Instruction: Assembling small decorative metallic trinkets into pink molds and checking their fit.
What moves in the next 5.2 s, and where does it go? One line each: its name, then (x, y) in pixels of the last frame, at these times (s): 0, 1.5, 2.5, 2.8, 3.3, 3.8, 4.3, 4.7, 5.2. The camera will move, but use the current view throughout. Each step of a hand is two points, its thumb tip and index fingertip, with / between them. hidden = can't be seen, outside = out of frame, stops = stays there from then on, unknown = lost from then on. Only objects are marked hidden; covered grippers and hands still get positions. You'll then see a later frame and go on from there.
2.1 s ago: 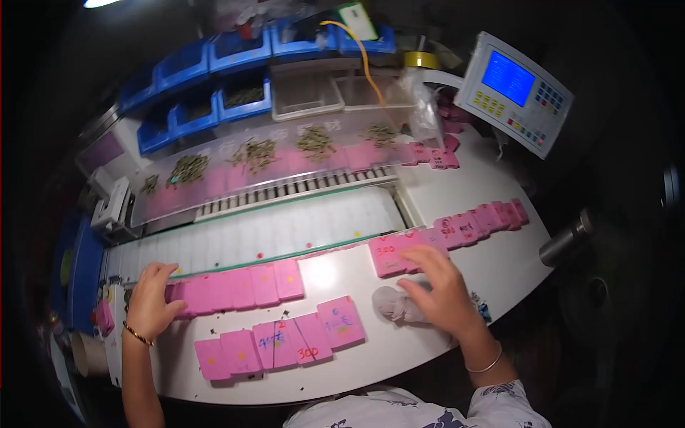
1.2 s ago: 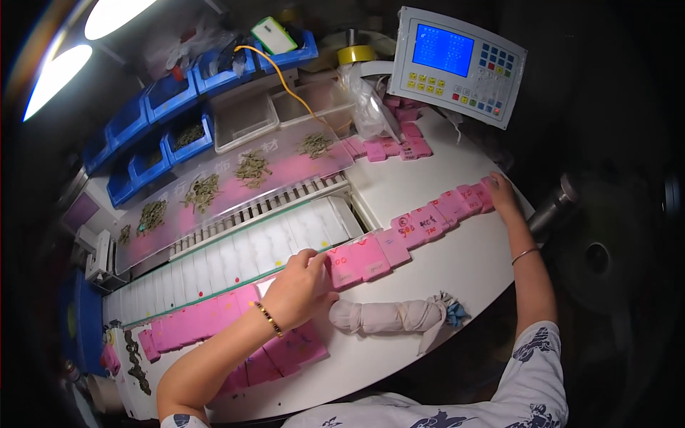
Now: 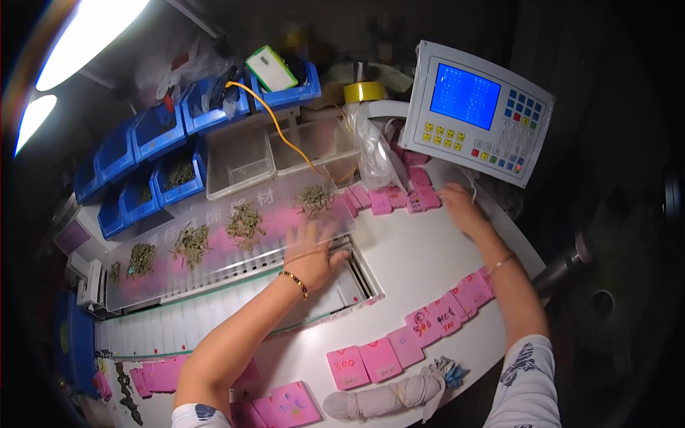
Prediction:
small pink mold with yellow cavity: hidden hidden hidden hidden (480, 246) (269, 412) (238, 397) (230, 416) (249, 421)
small olive stemmed trinket: hidden hidden hidden hidden hidden hidden (223, 396) (225, 400) (238, 417)
row of small pink molds: (380, 201) (373, 201) (449, 263) (442, 267) (433, 279) stops
left hand: (345, 253)/(334, 217) (333, 228)/(325, 202) (420, 300)/(405, 266) (386, 321)/(376, 283) (307, 385)/(298, 348) outside/(280, 380) (232, 408)/(225, 363) (207, 383)/(224, 389) (227, 391)/(234, 399)
right hand: (443, 199)/(438, 193) (421, 191)/(430, 182) (480, 252)/(478, 231) (462, 275)/(451, 251) (470, 261)/(476, 241) outside/(263, 410) (266, 407)/(254, 382) outside/(236, 426) (245, 421)/(236, 416)

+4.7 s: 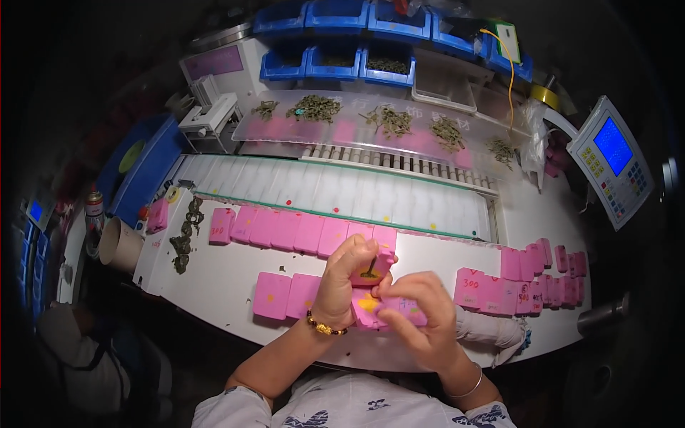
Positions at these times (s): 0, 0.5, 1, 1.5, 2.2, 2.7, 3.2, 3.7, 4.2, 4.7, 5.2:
rolled cloth powder bag: (488, 331) (488, 331) (488, 331) (488, 331) (488, 331) (488, 331) (488, 331) (488, 331) (475, 328) (474, 327) (458, 273)
small pink mold with yellow cavity: (370, 287) (376, 302) (364, 326) (366, 324) (370, 330) (364, 332) (351, 326) (299, 268) (260, 118) (341, 234) (387, 279)
small olive stemmed trinket: (370, 269) (376, 291) (401, 283) (404, 284) (406, 273) (399, 297) hidden hidden hidden hidden hidden
left hand: (366, 241)/(375, 256) (374, 260)/(376, 271) (382, 280)/(393, 286) (388, 290)/(395, 287) (394, 294)/(400, 297) (392, 294)/(399, 304) (384, 292)/(382, 296) (335, 216)/(338, 222) (260, 97)/(259, 103) (334, 179)/(365, 200) (379, 228)/(406, 230)
right hand: (375, 321)/(382, 297) (385, 297)/(392, 285) (405, 314)/(404, 306) (398, 297)/(404, 292) (407, 282)/(405, 283) (403, 295)/(402, 289) (406, 315)/(407, 312) (389, 280)/(393, 251) (466, 343)/(478, 321) (494, 343)/(479, 323) (474, 300)/(463, 267)

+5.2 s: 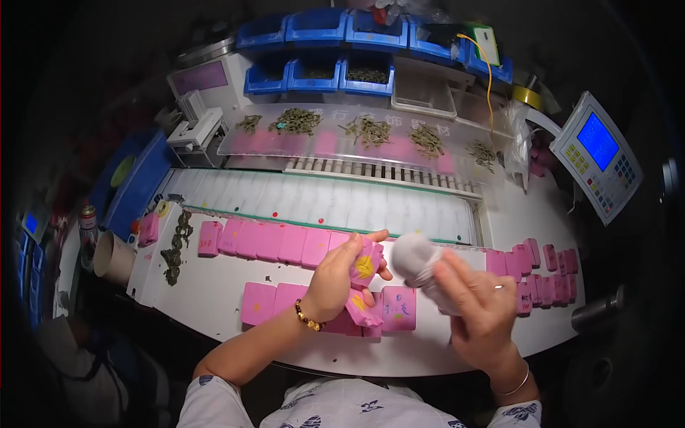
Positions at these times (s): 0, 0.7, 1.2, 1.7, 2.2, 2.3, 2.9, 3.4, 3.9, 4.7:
rolled cloth powder bag: (437, 276) (423, 290) (496, 279) (506, 290) stops
small pink mold with yellow cavity: (364, 284) (335, 248) (363, 260) (379, 285) (288, 196) (276, 190) (264, 183) stops
large pink mold with green cavity: (399, 308) (399, 308) (399, 308) (399, 308) (399, 308) (399, 308) (401, 306) (391, 313) (371, 318) (398, 293)
left hand: (359, 235)/(387, 236) (304, 212)/(323, 200) (349, 235)/(368, 246) (372, 299)/(376, 273) (305, 215)/(291, 202) (290, 201)/(275, 192) (360, 256)/(355, 226) (393, 327)/(407, 290) (377, 342)/(395, 272) (398, 330)/(388, 260)
right hand: (455, 303)/(441, 270) (451, 312)/(421, 284) (473, 292)/(474, 258) (387, 303)/(394, 284) (411, 305)/(421, 258) (413, 323)/(417, 274) (405, 331)/(409, 275) (391, 350)/(413, 274) (371, 343)/(380, 291) (392, 325)/(405, 264)

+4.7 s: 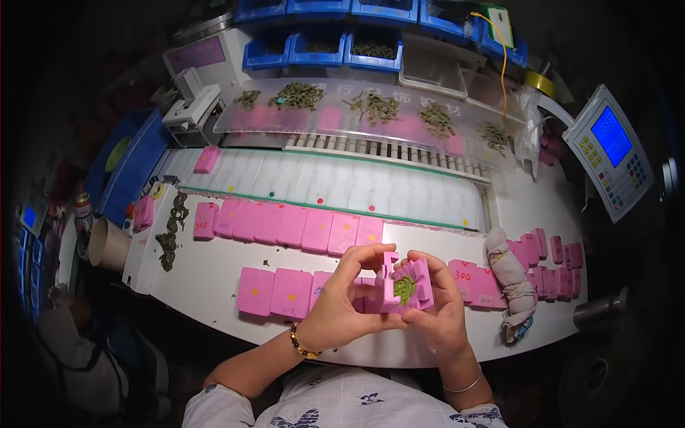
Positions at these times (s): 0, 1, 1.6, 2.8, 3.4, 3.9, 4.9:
large pink mold with green cavity: (404, 285) (437, 291) (443, 272) (384, 287) (382, 285) (382, 290) (350, 244)
round olive pendant trinket: hidden hidden (433, 273) (376, 275) (377, 290) (372, 292) hidden
left hand: (402, 322)/(393, 247) (413, 307)/(425, 315) (325, 235)/(313, 238) (368, 234)/(390, 252) (358, 234)/(379, 239) (366, 243)/(378, 222) (326, 224)/(330, 208)
right hand: (396, 318)/(410, 252) (443, 279)/(433, 249) (468, 263)/(435, 246) (394, 313)/(406, 282) (393, 295)/(397, 283) (385, 297)/(383, 288) (363, 295)/(369, 291)

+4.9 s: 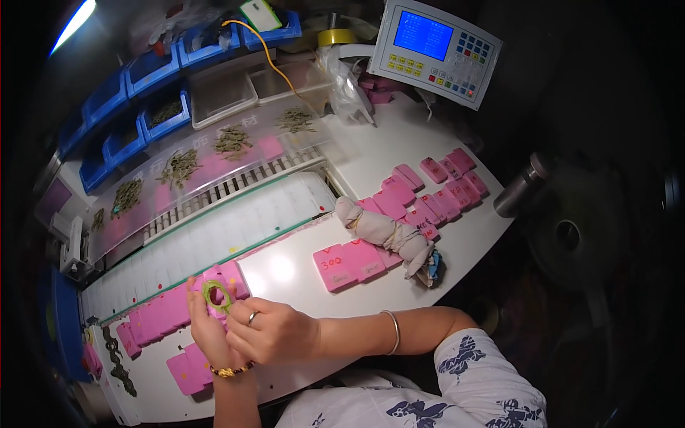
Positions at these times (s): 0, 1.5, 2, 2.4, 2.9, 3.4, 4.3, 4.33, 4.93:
large pink mold with green cavity: (217, 299) (291, 362) (290, 381) (293, 379) (300, 363) (302, 364) (119, 324) (104, 324) (234, 328)
round olive pendant trinket: hidden (264, 329) (269, 340) (283, 328) (283, 317) (285, 316) hidden hidden hidden
left hand: (193, 293)/(193, 276) (273, 328)/(275, 328) (279, 348)/(285, 340) (284, 347)/(292, 336) (290, 333)/(294, 326) (292, 333)/(295, 330) (104, 312)/(111, 304) (87, 313)/(95, 304) (200, 288)/(212, 267)
right hand: (244, 336)/(244, 332) (280, 325)/(285, 314) (298, 357)/(295, 349) (307, 354)/(301, 346) (298, 344)/(304, 337) (298, 339)/(304, 332) (318, 291)/(305, 275) (319, 289)/(306, 275) (260, 346)/(231, 331)

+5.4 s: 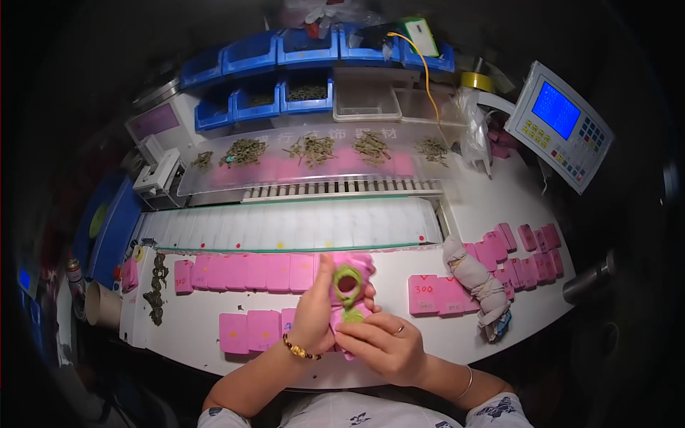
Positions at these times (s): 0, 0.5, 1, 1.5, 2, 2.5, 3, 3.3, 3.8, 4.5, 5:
rolled cloth powder bag: (479, 285) (473, 282) (389, 309) (374, 307) (406, 300) stops
large pink mold with green cavity: (351, 296) (356, 301) (342, 301) (296, 298) (281, 288) (300, 298) (306, 299) (312, 301) (330, 305) (343, 316) (364, 317)
pink mold insert: hidden hidden hidden hidden (340, 330) (386, 277) (391, 258) (388, 262) (342, 301) (358, 311) (377, 309)
left hand: (324, 257)/(367, 272) (331, 256)/(371, 270) (310, 263)/(345, 283) (249, 279)/(294, 267) (249, 280)/(271, 275) (272, 288)/(295, 286) (302, 299)/(292, 270) (333, 316)/(288, 262) (337, 316)/(318, 270) (341, 332)/(340, 306) (355, 326)/(347, 308)
right hand: (356, 345)/(343, 337) (459, 279)/(457, 242) (398, 326)/(360, 305) (380, 324)/(347, 301) (346, 346)/(343, 326) (377, 274)/(388, 271) (385, 254)/(385, 251) (380, 264)/(381, 254) (335, 309)/(333, 290) (352, 320)/(357, 308) (370, 325)/(370, 309)

